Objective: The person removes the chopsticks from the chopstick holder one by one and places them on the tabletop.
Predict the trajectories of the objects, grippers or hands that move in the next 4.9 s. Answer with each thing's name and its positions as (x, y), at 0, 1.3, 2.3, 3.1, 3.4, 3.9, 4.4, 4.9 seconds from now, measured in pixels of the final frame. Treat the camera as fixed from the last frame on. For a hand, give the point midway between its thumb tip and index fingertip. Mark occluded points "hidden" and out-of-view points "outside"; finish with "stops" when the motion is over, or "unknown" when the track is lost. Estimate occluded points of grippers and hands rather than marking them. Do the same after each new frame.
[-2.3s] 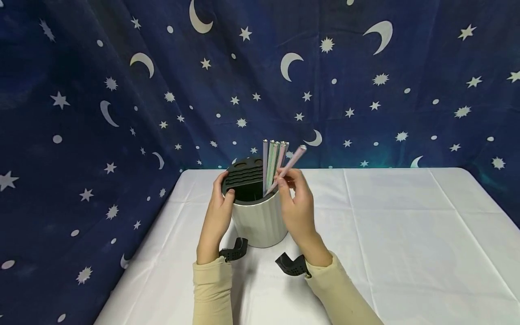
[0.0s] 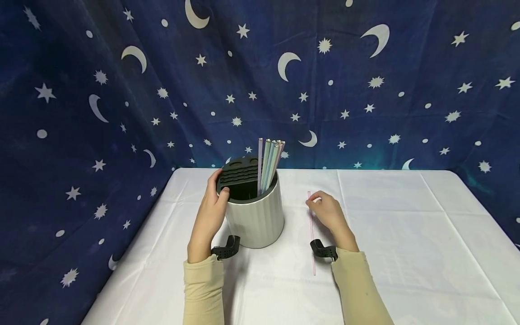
green chopstick: hidden (267, 170) (323, 169) (327, 180) (317, 205) (322, 215) stops
right hand: (310, 201) (268, 181) (301, 169) (326, 171) (316, 191) (323, 203) (323, 204) (321, 193)

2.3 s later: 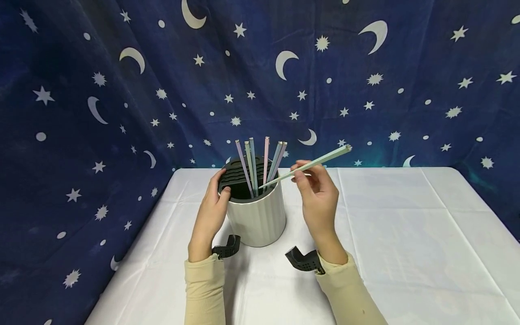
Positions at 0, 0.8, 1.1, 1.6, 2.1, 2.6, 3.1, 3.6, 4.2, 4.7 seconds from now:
green chopstick: (306, 167) (321, 178) (313, 203) (319, 214) stops
purple chopstick: hidden hidden hidden hidden hidden hidden hidden (276, 167) (270, 176) (296, 173)
right hand: (299, 168) (325, 170) (316, 189) (323, 202) (323, 203) (321, 191) (303, 171) (277, 173) (265, 185) (293, 174)

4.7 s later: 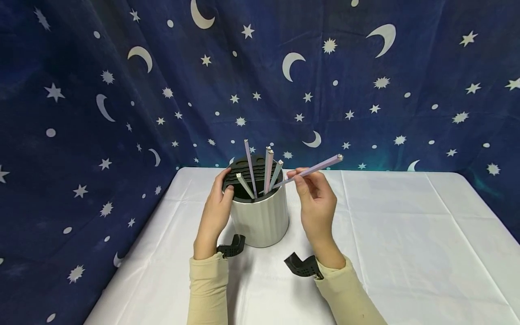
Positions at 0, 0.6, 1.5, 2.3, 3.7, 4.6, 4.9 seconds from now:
purple chopstick: (302, 174) (360, 163) (321, 218) (320, 223) stops
blue chopstick: hidden hidden hidden hidden (271, 180) (335, 168) (363, 167)
right hand: (299, 175) (366, 159) (325, 205) (324, 207) (270, 190) (338, 168) (369, 164)

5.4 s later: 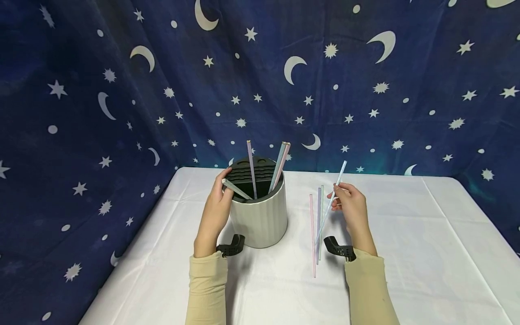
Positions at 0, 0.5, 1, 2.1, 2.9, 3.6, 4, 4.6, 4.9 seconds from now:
blue chopstick: (330, 203) (328, 222) (328, 228) hidden (329, 228) stops
pink chopstick: (281, 167) (281, 167) (281, 167) (281, 167) (276, 175) (311, 172) (361, 167) (337, 187) (326, 212)
right hand: (338, 186) (332, 207) (331, 212) (295, 176) (271, 187) (313, 172) (369, 162) (344, 173) (330, 193)

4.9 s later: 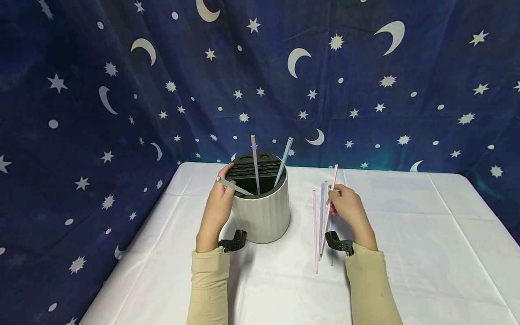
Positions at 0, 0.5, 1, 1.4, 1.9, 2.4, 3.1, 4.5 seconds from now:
pink chopstick: (329, 209) (327, 220) stops
blue chopstick: (284, 162) (284, 162) (284, 162) (284, 162) (284, 162) (284, 162) (256, 174) (360, 166)
right hand: (333, 189) (331, 203) (332, 203) (332, 190) (311, 170) (285, 176) (260, 193) (358, 165)

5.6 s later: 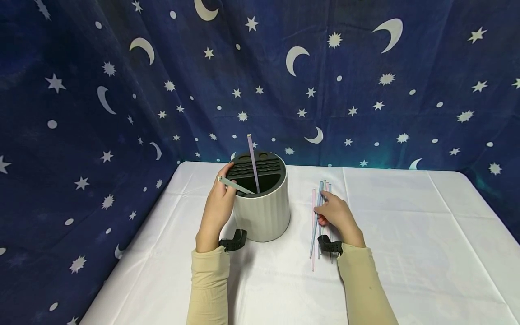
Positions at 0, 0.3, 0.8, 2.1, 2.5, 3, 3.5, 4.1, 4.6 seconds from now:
green chopstick: (236, 186) (236, 186) (236, 186) (239, 186) (263, 176) (295, 171) (339, 162) (361, 169) (333, 206)
right hand: (321, 200) (321, 201) (318, 177) (248, 195) (262, 187) (291, 173) (344, 158) (365, 161) (336, 190)

